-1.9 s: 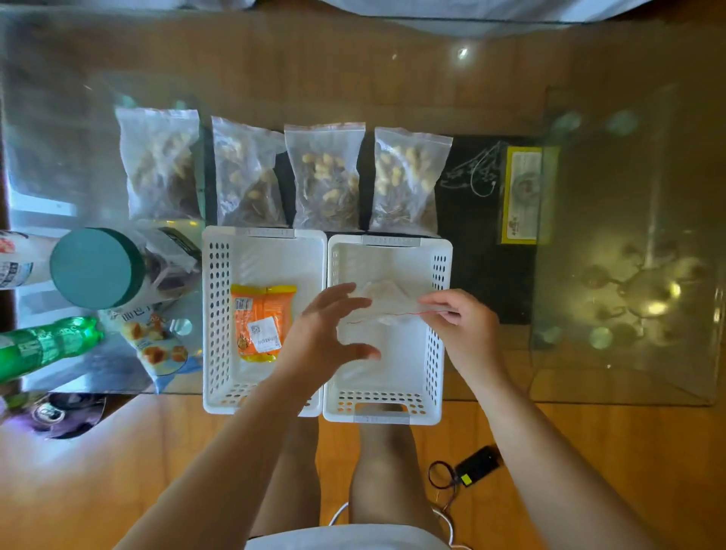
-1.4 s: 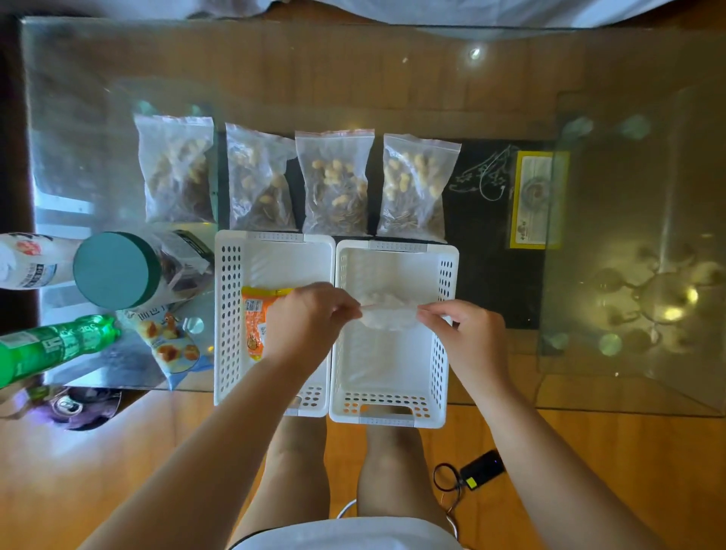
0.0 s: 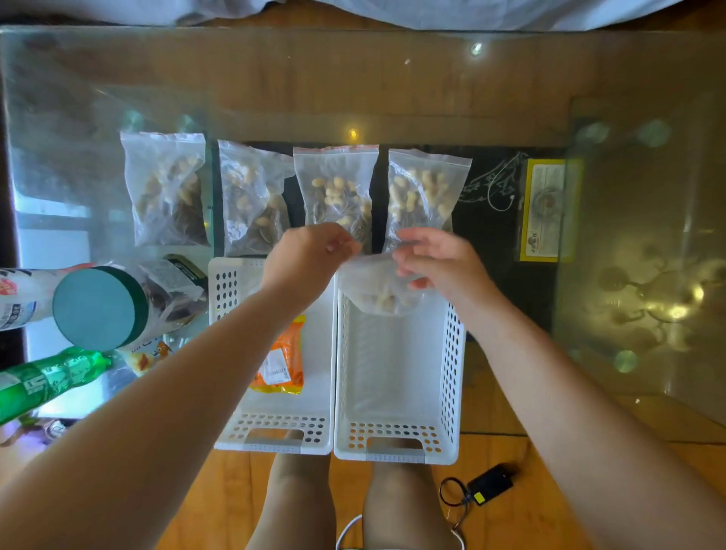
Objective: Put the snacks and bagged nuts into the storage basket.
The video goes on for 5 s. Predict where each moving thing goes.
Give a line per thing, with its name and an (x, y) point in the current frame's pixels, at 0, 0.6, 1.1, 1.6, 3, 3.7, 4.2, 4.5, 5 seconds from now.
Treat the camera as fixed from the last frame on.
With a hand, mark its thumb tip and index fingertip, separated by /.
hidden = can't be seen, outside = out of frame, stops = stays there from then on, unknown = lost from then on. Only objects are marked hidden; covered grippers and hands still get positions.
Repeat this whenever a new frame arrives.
clear zip bag of nuts: (424, 193) (419, 212) (431, 233) (438, 199) (543, 259) (389, 366) (374, 340) (375, 338) (365, 333)
clear zip bag of nuts: (337, 191) (341, 207) (357, 211) (358, 205) (372, 262) (419, 418) (386, 386) (386, 385) (365, 372)
left hand: (354, 240)/(352, 246) (337, 152)/(343, 136) (349, 201)/(355, 196) (353, 191)/(341, 213) (325, 257)/(343, 222) (411, 424)/(420, 408) (364, 369)/(366, 357) (364, 366)/(366, 356) (295, 342)/(298, 325)
right hand: (399, 258)/(395, 234) (432, 158)/(428, 136) (432, 221)/(444, 214) (435, 195)/(451, 213) (615, 256)/(589, 252) (414, 389)/(410, 389) (385, 335)/(382, 325) (394, 330)/(387, 323) (368, 388)/(348, 334)

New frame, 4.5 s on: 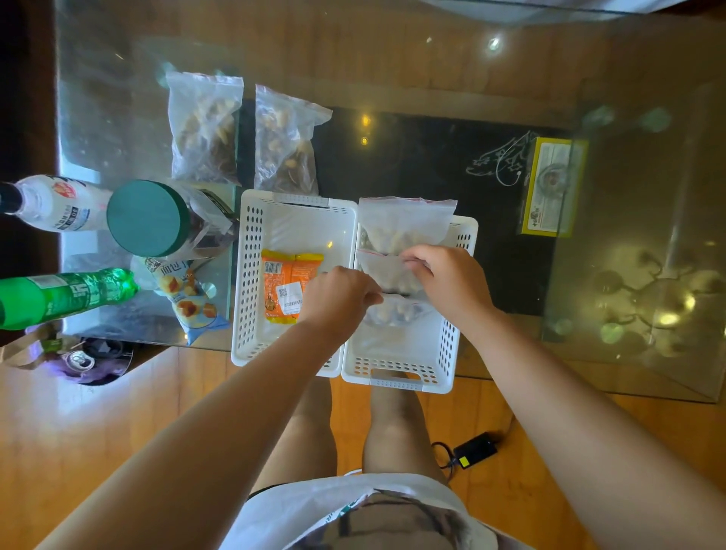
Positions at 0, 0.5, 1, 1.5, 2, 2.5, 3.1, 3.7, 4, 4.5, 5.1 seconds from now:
clear zip bag of nuts: (396, 311) (373, 298) stops
clear zip bag of nuts: (205, 127) (205, 127) (205, 127) (205, 127) (206, 134) (174, 76) (234, 112) (222, 119) (218, 121) (220, 103) (359, 360)
clear zip bag of nuts: (286, 139) (286, 139) (286, 139) (286, 139) (283, 150) (286, 111) (306, 142) (361, 136) (356, 130) (358, 108) (509, 388)
left hand: (378, 291)/(379, 286) (320, 259)/(323, 247) (178, 153)/(164, 111) (198, 81)/(207, 49) (207, 80)/(202, 70) (167, 73)/(169, 78) (233, 104)/(222, 103) (208, 117)/(204, 115) (215, 116)/(205, 111) (204, 98)/(207, 95) (327, 371)/(325, 358)
right hand: (408, 257)/(401, 254) (380, 309)/(368, 255) (322, 226)/(309, 176) (279, 104)/(288, 76) (292, 107)/(296, 115) (278, 96)/(279, 93) (308, 130)/(311, 129) (365, 135)/(373, 135) (366, 128)/(371, 128) (380, 113)/(373, 108) (547, 389)/(548, 395)

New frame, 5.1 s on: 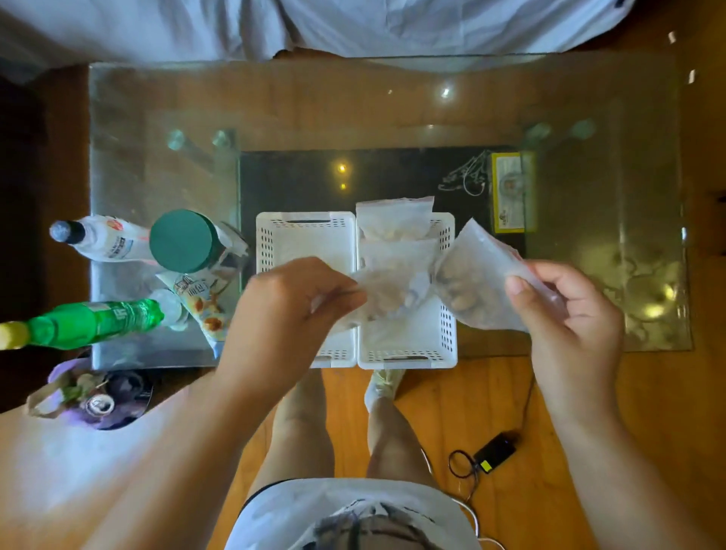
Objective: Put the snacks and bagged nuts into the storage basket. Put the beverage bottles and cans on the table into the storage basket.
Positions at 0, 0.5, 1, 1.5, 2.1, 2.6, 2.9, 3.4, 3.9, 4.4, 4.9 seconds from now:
clear zip bag of nuts: (380, 293) (417, 349) (408, 336) (401, 331) stops
clear zip bag of nuts: (488, 281) (480, 314) (492, 318) (505, 318) (457, 283) (444, 287) (453, 293) (434, 295) (394, 293) stops
blue and white bread packet: (202, 302) (202, 302) (202, 302) (202, 302) (202, 302) (202, 302) (202, 302) (202, 302) (202, 302) (196, 305) (219, 336)
green soda bottle with yellow cap: (85, 322) (85, 322) (85, 322) (85, 322) (85, 322) (85, 322) (85, 322) (85, 322) (85, 322) (65, 323) (102, 321)
left hand: (361, 292)/(356, 292) (409, 350)/(413, 349) (404, 319)/(403, 319) (441, 321)/(456, 297) (421, 312)/(429, 291) (417, 308)/(421, 292) (427, 312)/(430, 301) (313, 331)/(326, 321) (117, 371)/(98, 357) (85, 323)/(57, 301) (120, 326)/(92, 299)
right hand: (512, 275)/(510, 270) (502, 314)/(502, 306) (516, 321)/(517, 315) (530, 322)/(528, 317) (475, 285)/(474, 282) (462, 287)/(460, 291) (474, 289)/(468, 299) (442, 285)/(441, 265) (202, 329)/(210, 306) (202, 338)/(226, 317) (221, 380)/(228, 354)

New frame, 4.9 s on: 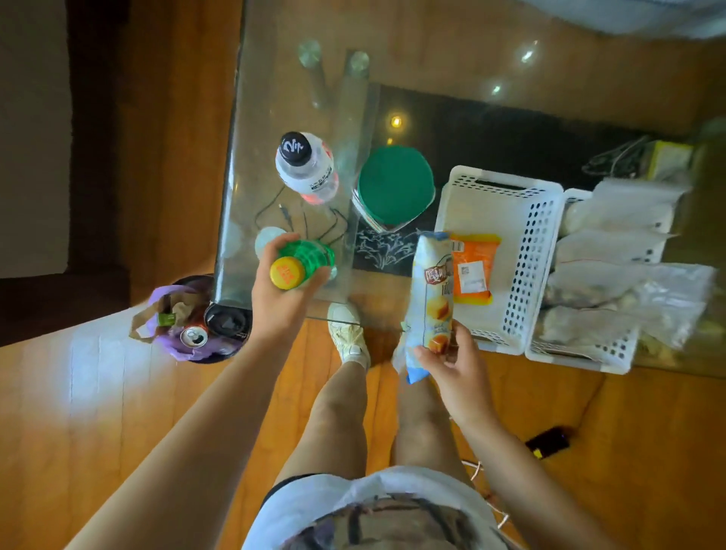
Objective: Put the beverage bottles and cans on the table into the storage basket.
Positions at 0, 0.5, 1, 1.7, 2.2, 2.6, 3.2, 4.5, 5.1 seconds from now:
blue and white bread packet: (431, 304) (513, 267) (518, 263) (507, 258) (509, 258) (510, 259) (526, 257) stops
orange snack packet: (473, 269) (473, 269) (473, 269) (455, 262) (460, 262) (464, 261) (455, 283) stops
green soda bottle with yellow cap: (302, 262) (348, 262) (343, 266) (343, 266) (343, 266) (343, 266) (352, 267) (286, 271) (288, 264)
clear jar with green lid: (394, 188) (394, 188) (394, 188) (394, 188) (394, 188) (394, 188) (386, 188) (382, 281) (389, 281)
left hand: (330, 272)/(305, 236) (380, 275)/(360, 239) (465, 321)/(476, 295) (454, 304)/(471, 263) (453, 310)/(477, 265) (470, 307)/(482, 266) (378, 288)/(350, 231) (310, 282)/(289, 242) (314, 274)/(292, 236)
right hand: (412, 350)/(426, 324) (502, 298)/(527, 265) (499, 296)/(522, 264) (498, 297)/(517, 258) (482, 302)/(516, 260) (479, 295)/(516, 257) (365, 208)/(393, 124) (385, 321)/(367, 246) (315, 172)/(294, 152)

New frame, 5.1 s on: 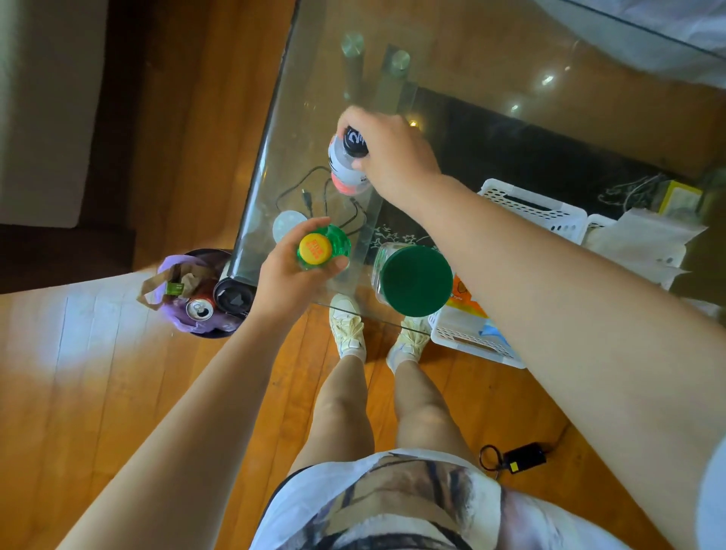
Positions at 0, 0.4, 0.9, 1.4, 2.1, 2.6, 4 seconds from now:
green soda bottle with yellow cap: (322, 247) (362, 204) (412, 209) (410, 210) (410, 210) (412, 212) (405, 211)
white and pink bottle with black cap: (349, 161) (437, 187) (452, 226) stops
left hand: (349, 260)/(335, 221) (385, 211)/(374, 184) (430, 228)/(433, 188) (411, 287)/(389, 221) (410, 301)/(391, 250) (424, 232)/(417, 188) (411, 287)/(402, 233)
right hand: (363, 161)/(345, 139) (465, 192)/(454, 163) (465, 236)/(465, 206) (472, 237)/(468, 208) (475, 236)/(467, 203) (476, 236)/(467, 205) (431, 274)/(459, 251)

